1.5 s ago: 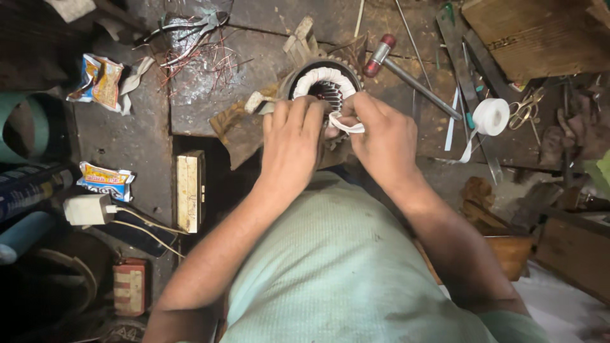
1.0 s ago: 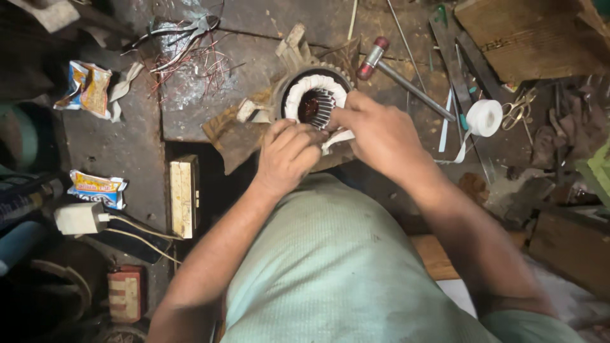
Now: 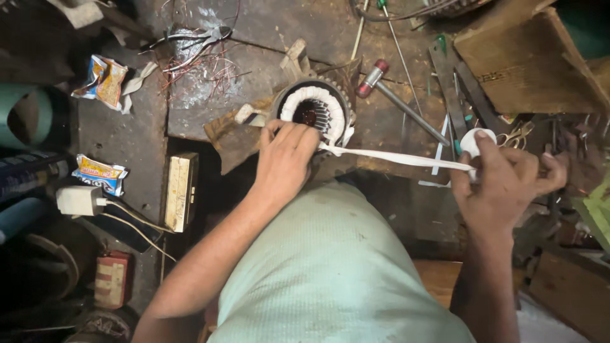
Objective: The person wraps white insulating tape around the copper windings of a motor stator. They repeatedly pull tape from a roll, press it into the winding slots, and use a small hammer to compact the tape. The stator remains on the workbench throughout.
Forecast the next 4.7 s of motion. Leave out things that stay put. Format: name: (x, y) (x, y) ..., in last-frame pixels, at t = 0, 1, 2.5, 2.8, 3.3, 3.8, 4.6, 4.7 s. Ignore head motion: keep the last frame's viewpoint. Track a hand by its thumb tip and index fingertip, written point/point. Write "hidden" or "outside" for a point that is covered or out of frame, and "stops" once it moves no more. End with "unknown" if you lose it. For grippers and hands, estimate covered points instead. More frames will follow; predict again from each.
strip of white insulating tape: (400, 158) (374, 161) (347, 150) (344, 151) (340, 151) (331, 151) (320, 151) (322, 149)
left hand: (307, 151)/(314, 140) (311, 149)/(313, 132) (316, 152)/(311, 156) (316, 155)/(309, 165) (315, 159)/(315, 155) (314, 159)/(316, 147) (301, 152)/(303, 141) (300, 151)/(304, 138)
right hand: (459, 157)/(476, 138) (457, 110)/(469, 113) (370, 123)/(365, 116) (362, 124)/(354, 114) (361, 135)/(343, 122) (327, 117)/(310, 101) (311, 125)/(312, 119) (306, 123)/(302, 116)

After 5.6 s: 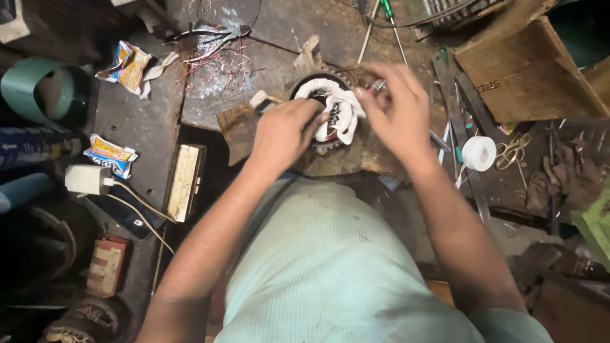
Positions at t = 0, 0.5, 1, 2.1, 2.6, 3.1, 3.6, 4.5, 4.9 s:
small hammer with red tips: (405, 111) (405, 111) (405, 111) (405, 111) (405, 111) (404, 104) (406, 180) (363, 144) (406, 98)
strip of white insulating tape: (341, 107) (344, 137) (346, 153) (334, 163) (333, 191) (317, 157) (317, 158) (315, 162) (310, 155)
left hand: (324, 118)/(317, 110) (322, 118)/(325, 105) (327, 126)/(338, 116) (320, 150)/(331, 133) (298, 145)/(312, 158) (294, 136)/(307, 155) (302, 141)/(311, 159) (302, 143)/(306, 161) (292, 135)/(307, 150)
right hand: (355, 101)/(363, 91) (332, 174)/(336, 168) (351, 190)/(362, 167) (301, 204)/(322, 204) (369, 181)/(350, 152) (398, 108)/(390, 78) (400, 180)/(383, 172) (378, 151)/(368, 129) (405, 102)/(408, 81)

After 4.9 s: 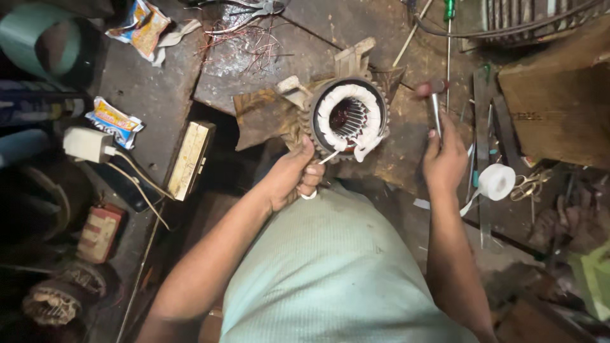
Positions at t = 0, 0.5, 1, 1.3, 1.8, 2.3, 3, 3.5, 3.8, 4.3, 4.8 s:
small hammer with red tips: (437, 114) (424, 120) stops
strip of white insulating tape: (326, 159) (367, 177) (366, 189) (357, 175) (360, 189) (360, 189) (364, 187) (364, 186) (362, 177) (359, 183) (380, 161)
left hand: (312, 135)/(323, 153) (335, 211)/(345, 189) (347, 197)/(353, 179) (348, 208)/(362, 192) (335, 177)/(345, 164) (343, 179)/(350, 164) (345, 177)/(339, 164) (339, 195)/(348, 181) (337, 188)/(343, 174) (341, 185)/(342, 168) (345, 170)/(349, 151)
right hand: (437, 121)/(446, 100) (366, 190)/(348, 190) (365, 190)/(366, 178) (365, 183)/(363, 174) (355, 179)/(357, 170) (356, 180)/(361, 172) (355, 179)/(362, 167) (358, 175)/(359, 166) (358, 177)/(360, 164) (361, 175)/(359, 168) (384, 153)/(379, 149)

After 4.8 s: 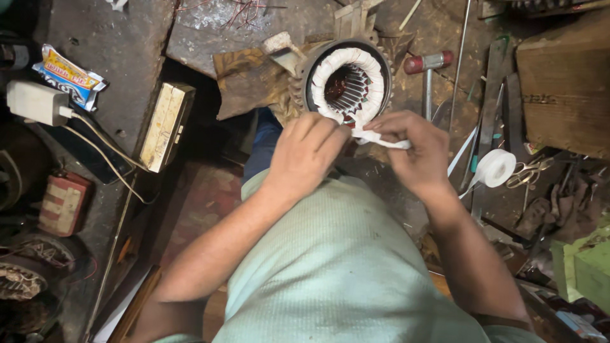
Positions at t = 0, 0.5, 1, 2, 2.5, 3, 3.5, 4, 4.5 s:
strip of white insulating tape: (378, 140) (366, 114) (380, 167) (394, 140) (361, 135) (363, 142) (360, 143) (354, 142) (357, 126)
left hand: (338, 148)/(344, 127) (349, 127)/(340, 92) (322, 143)/(337, 122) (330, 125)/(342, 112) (339, 137)/(345, 121) (343, 137)/(335, 143) (345, 135)/(339, 140) (339, 146)/(342, 141) (342, 126)/(345, 107)
right hand: (384, 131)/(378, 127) (364, 110)/(366, 100) (411, 201)/(414, 179) (462, 106)/(456, 95) (388, 133)/(386, 124) (388, 123)/(376, 98) (386, 126)/(376, 107) (357, 100)/(346, 84) (345, 92)/(342, 80)

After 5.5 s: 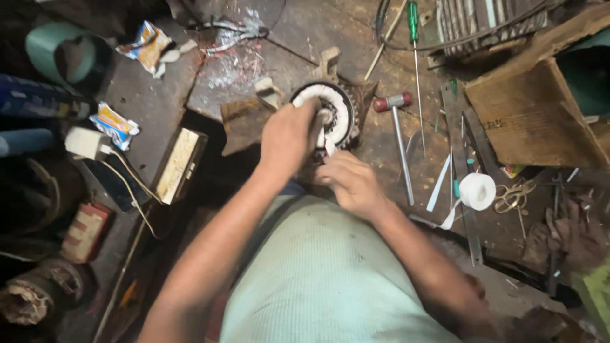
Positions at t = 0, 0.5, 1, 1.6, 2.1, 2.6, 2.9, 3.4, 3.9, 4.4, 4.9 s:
small hammer with red tips: (398, 133) (398, 133) (398, 133) (404, 129) (350, 171) (362, 134) (350, 146) (398, 128) (395, 139) stops
strip of white insulating tape: (328, 143) (334, 172) (326, 180) (310, 159) (310, 166) (310, 172) (309, 172) (298, 157) (329, 154) (323, 148) (318, 166)
left hand: (329, 116)/(319, 101) (324, 154)/(320, 133) (319, 168)/(312, 163) (288, 135)/(304, 156) (298, 143)/(305, 161) (302, 163)/(301, 174) (301, 155)/(299, 171) (305, 166)/(295, 159) (324, 147)/(319, 139) (304, 138)/(311, 118) (316, 142)/(326, 138)
right hand: (321, 179)/(317, 177) (339, 191)/(344, 192) (321, 211)/(329, 207) (396, 139)/(398, 108) (378, 167)/(351, 138) (379, 136)/(372, 116) (360, 153)/(351, 128) (393, 131)/(396, 103) (326, 165)/(339, 150) (351, 144)/(352, 144) (324, 192)/(327, 181)

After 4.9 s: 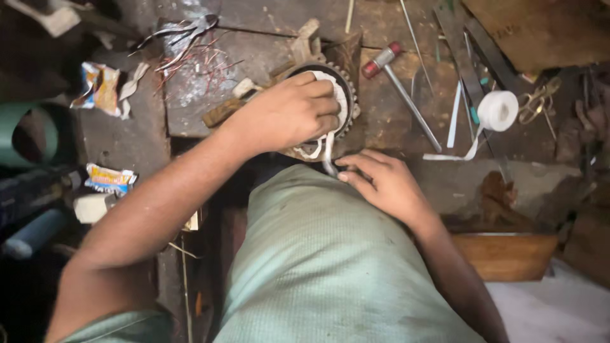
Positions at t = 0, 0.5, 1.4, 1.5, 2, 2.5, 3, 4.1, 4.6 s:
strip of white insulating tape: (328, 151) (324, 153) (322, 155) (324, 154) (325, 149) (318, 148) (305, 89) (318, 104) (320, 111)
left hand: (319, 131)/(328, 122) (329, 121)/(334, 104) (329, 124)/(329, 117) (328, 123)/(331, 114) (320, 123)/(322, 117) (328, 114)/(331, 108) (244, 21)/(232, 15) (314, 135)/(310, 121) (329, 138)/(324, 130)
right hand: (343, 175)/(342, 162) (328, 169)/(336, 158) (327, 176)/(326, 166) (330, 172)/(330, 162) (332, 170)/(338, 162) (348, 173)/(354, 164) (336, 135)/(347, 128) (329, 135)/(344, 127) (355, 130)/(353, 124)

